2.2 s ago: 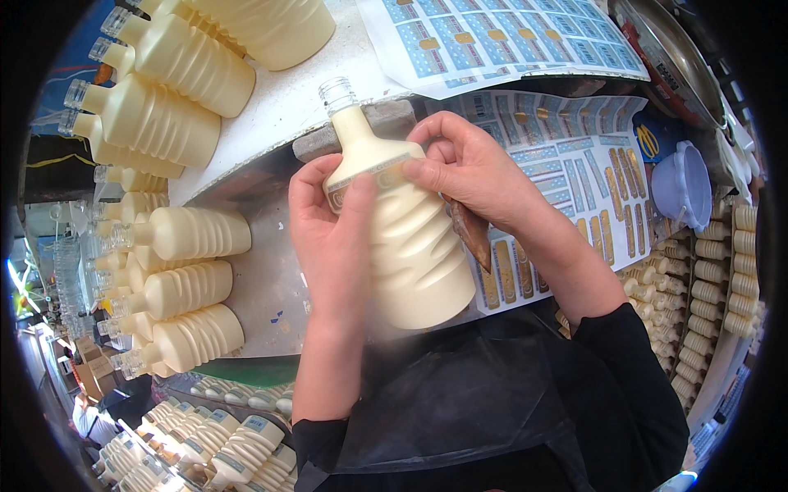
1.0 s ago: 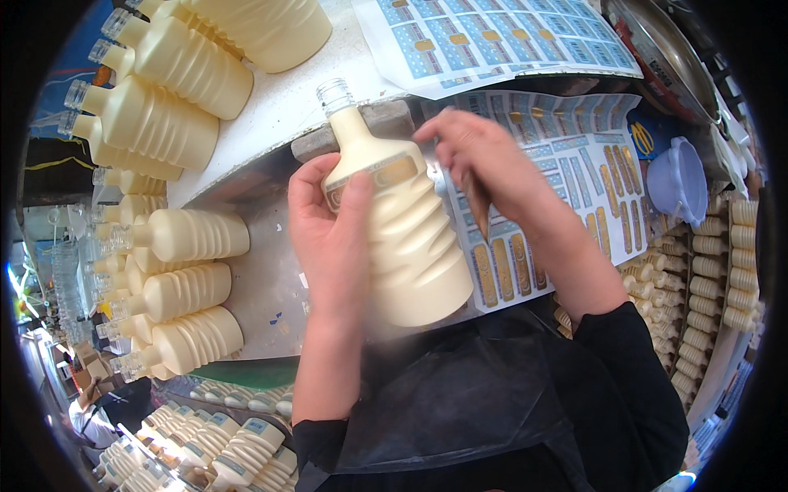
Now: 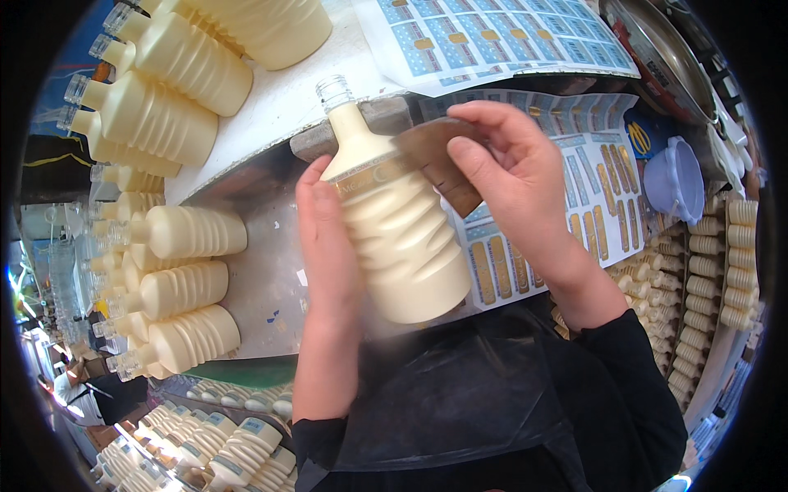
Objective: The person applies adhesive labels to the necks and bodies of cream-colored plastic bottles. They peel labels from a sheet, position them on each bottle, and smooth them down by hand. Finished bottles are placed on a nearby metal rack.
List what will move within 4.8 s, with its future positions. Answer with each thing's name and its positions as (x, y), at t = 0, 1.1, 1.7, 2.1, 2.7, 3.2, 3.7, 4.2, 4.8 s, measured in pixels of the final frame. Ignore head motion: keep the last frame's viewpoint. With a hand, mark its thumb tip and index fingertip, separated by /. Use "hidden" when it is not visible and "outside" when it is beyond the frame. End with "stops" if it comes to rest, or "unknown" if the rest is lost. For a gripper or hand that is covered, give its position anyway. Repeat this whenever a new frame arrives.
brown flat scraper: (443, 161) (464, 205) (465, 208) (462, 208) (465, 210) (461, 210) (464, 211) (462, 213) (358, 196)
left hand: (321, 175)/(337, 155) (304, 184)/(352, 158) (295, 193)/(362, 156) (334, 179)/(373, 163) (331, 183)/(371, 163) (319, 183)/(357, 155) (334, 180)/(361, 160) (329, 177)/(358, 157) (322, 177)/(360, 158)
right hand: (454, 143)/(446, 115) (420, 137)/(398, 135) (412, 149)/(402, 136) (412, 154)/(404, 142) (411, 149)/(403, 137) (408, 155)/(402, 141) (412, 154)/(403, 139) (416, 149)/(407, 139) (392, 229)/(367, 213)

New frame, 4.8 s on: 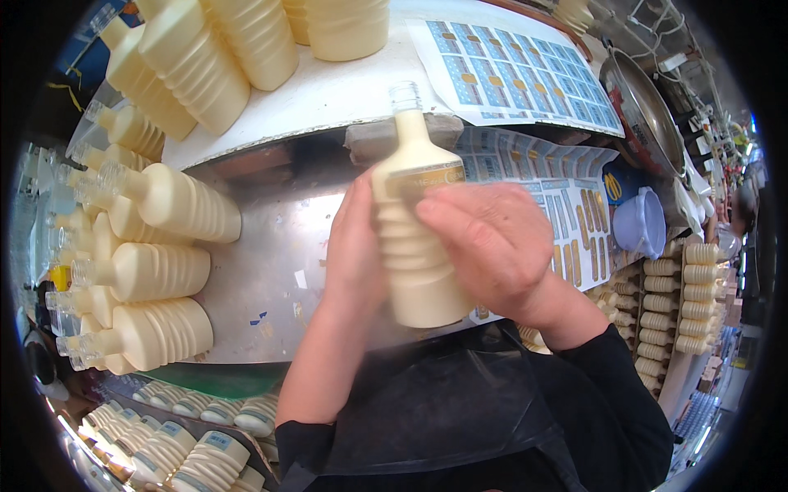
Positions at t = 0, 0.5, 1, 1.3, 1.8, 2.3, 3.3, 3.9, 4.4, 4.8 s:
brown flat scraper: (421, 193) (398, 210) (443, 147) (416, 141) (417, 128) (397, 125) (497, 208) (463, 246) (482, 233) (478, 242)
left hand: (358, 174)/(395, 165) (357, 181)/(396, 161) (332, 187)/(380, 174) (385, 181)/(380, 171) (356, 184)/(385, 170) (353, 184)/(389, 170) (376, 179)/(366, 162) (377, 169)/(365, 162) (399, 173)/(362, 155) (389, 166)/(372, 155)
right hand: (442, 229)/(434, 208) (418, 255)/(393, 236) (459, 152)/(462, 123) (441, 138)/(437, 103) (433, 137)/(436, 98) (413, 148)/(411, 106) (489, 164)/(471, 156) (416, 179)/(432, 185) (448, 157)/(421, 170) (428, 174)/(422, 175)

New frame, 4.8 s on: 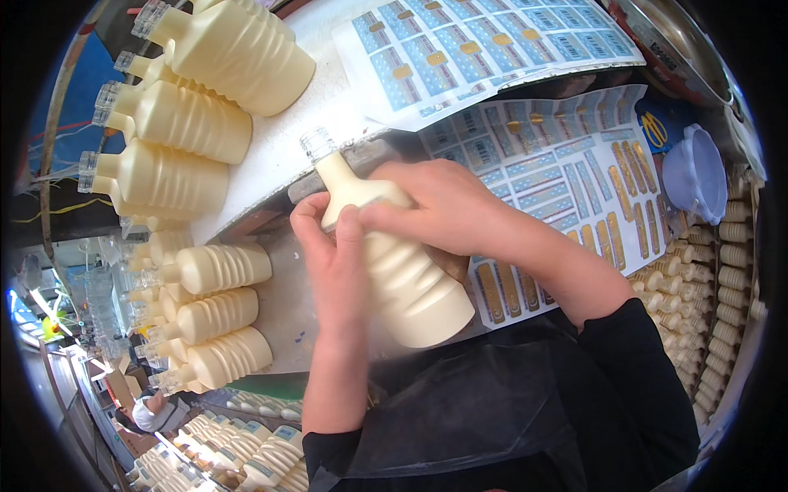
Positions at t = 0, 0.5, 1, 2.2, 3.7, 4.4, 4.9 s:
brown flat scraper: (451, 261) (457, 250) (449, 263) (462, 255) (445, 268) (421, 176) (355, 273)
left hand: (339, 209)/(330, 197) (311, 213)/(330, 195) (345, 205)/(334, 194) (346, 214)/(325, 195) (343, 203)/(334, 189) (331, 230)/(358, 203) (308, 245)/(348, 199)
right hand: (364, 213)/(384, 199) (385, 185)/(370, 191) (366, 204)/(381, 197) (394, 209)/(373, 180) (377, 199)/(372, 186) (421, 180)/(414, 153) (386, 281)/(354, 273)

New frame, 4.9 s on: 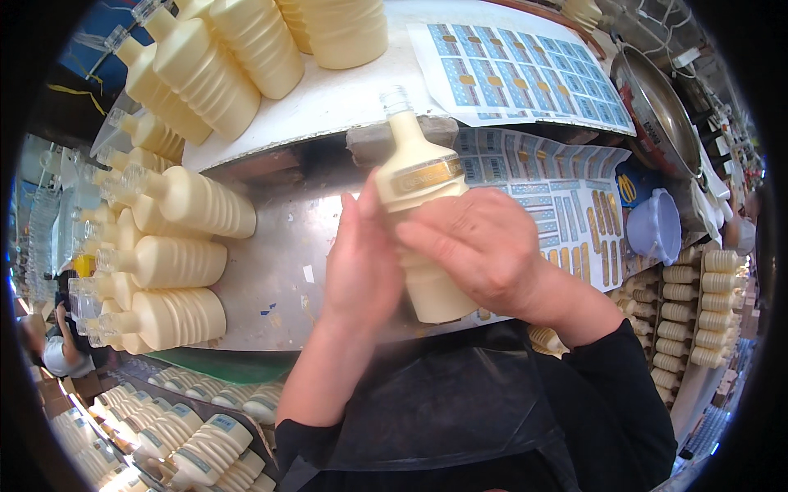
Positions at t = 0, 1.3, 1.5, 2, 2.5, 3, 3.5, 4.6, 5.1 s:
cream ribbed bottle: (428, 216) (423, 218) (420, 217) (424, 226) (417, 217) (414, 218) (413, 212) stops
brown flat scraper: (416, 219) (462, 121) (418, 124) (385, 117) (473, 133) (566, 175) (564, 221) hidden (485, 317)
blue dotted label with gold emblem: (561, 95) (561, 95) (561, 95) (561, 95) (561, 95) (561, 95) (541, 144) (435, 288) (431, 285)
left hand: (343, 193)/(390, 164) (369, 181)/(381, 163) (366, 178)/(378, 160) (400, 225)/(371, 178) (424, 253)/(365, 189) (411, 272)/(359, 211) (420, 291)/(363, 237) (396, 276)/(367, 240) (407, 276)/(370, 240)
right hand: (440, 235)/(422, 215) (467, 122)/(468, 86) (429, 124)/(429, 95) (395, 139)/(398, 109) (486, 136)/(488, 107) (567, 127)/(562, 105) (550, 169)/(544, 163) (491, 279)/(472, 278) (450, 272)/(449, 242)

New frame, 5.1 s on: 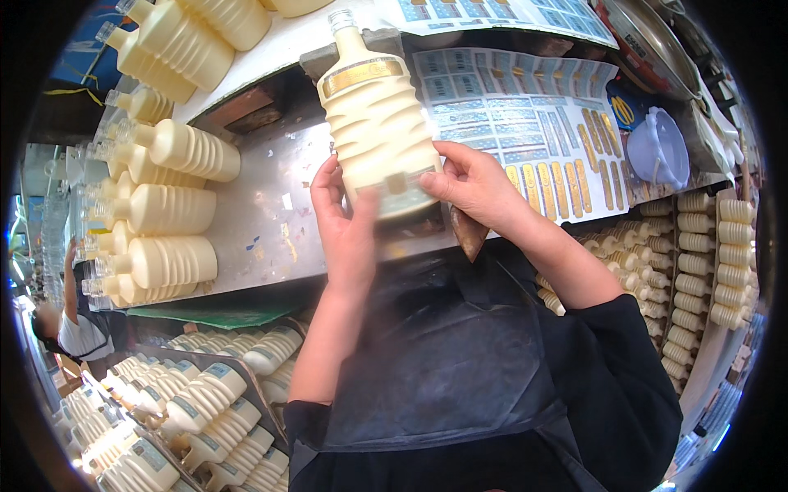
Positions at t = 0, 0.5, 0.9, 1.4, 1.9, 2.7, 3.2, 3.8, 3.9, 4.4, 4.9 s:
brown flat scraper: (468, 231) (469, 232) (469, 232) (469, 232) (423, 179) (457, 228) (457, 229) (475, 163) (454, 167) (466, 176) (372, 214)
left hand: (372, 184)/(338, 157) (375, 186)/(340, 156) (365, 190)/(336, 154) (374, 193)/(339, 156) (374, 190)/(335, 157) (359, 186)/(342, 163) (362, 188)/(343, 164) (327, 193)/(343, 158) (334, 194)/(344, 158) (355, 188)/(346, 164) (332, 189)/(353, 166)
right hand: (419, 179)/(423, 157) (421, 178)/(421, 153) (424, 176)/(417, 151) (424, 176)/(417, 151) (443, 172)/(434, 146) (430, 172)/(421, 155) (428, 174)/(417, 157) (472, 144)/(456, 140) (455, 162)/(451, 142) (467, 177)/(471, 153) (388, 254)/(379, 242)

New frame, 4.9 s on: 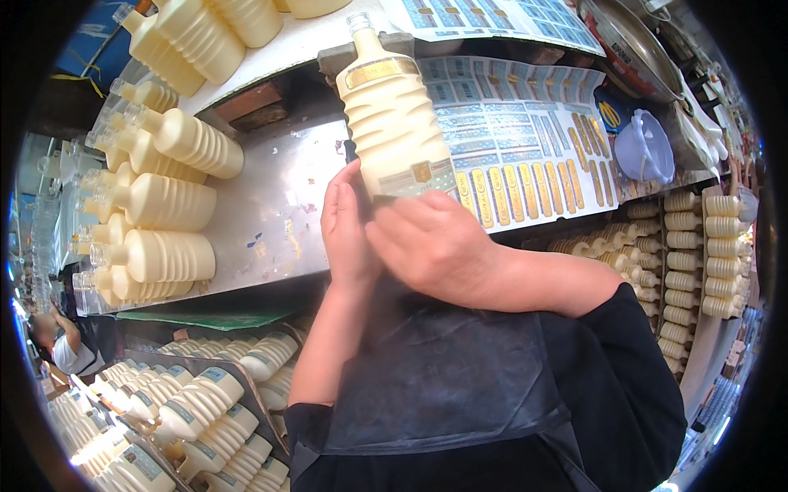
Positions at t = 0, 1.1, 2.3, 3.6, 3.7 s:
brown flat scraper: (384, 203) (463, 187) (462, 222) (450, 150) (452, 149)
blue dotted label with gold emblem: (419, 181) (407, 189) stops
left hand: (341, 182)/(360, 161) (359, 184)/(348, 159) (360, 179)/(347, 159) (402, 204)/(357, 158) (400, 203)/(357, 159)
right hand: (399, 243)/(392, 230) (464, 176)/(466, 171) (427, 165)/(426, 154) (456, 157)/(451, 135) (459, 165)/(455, 143)

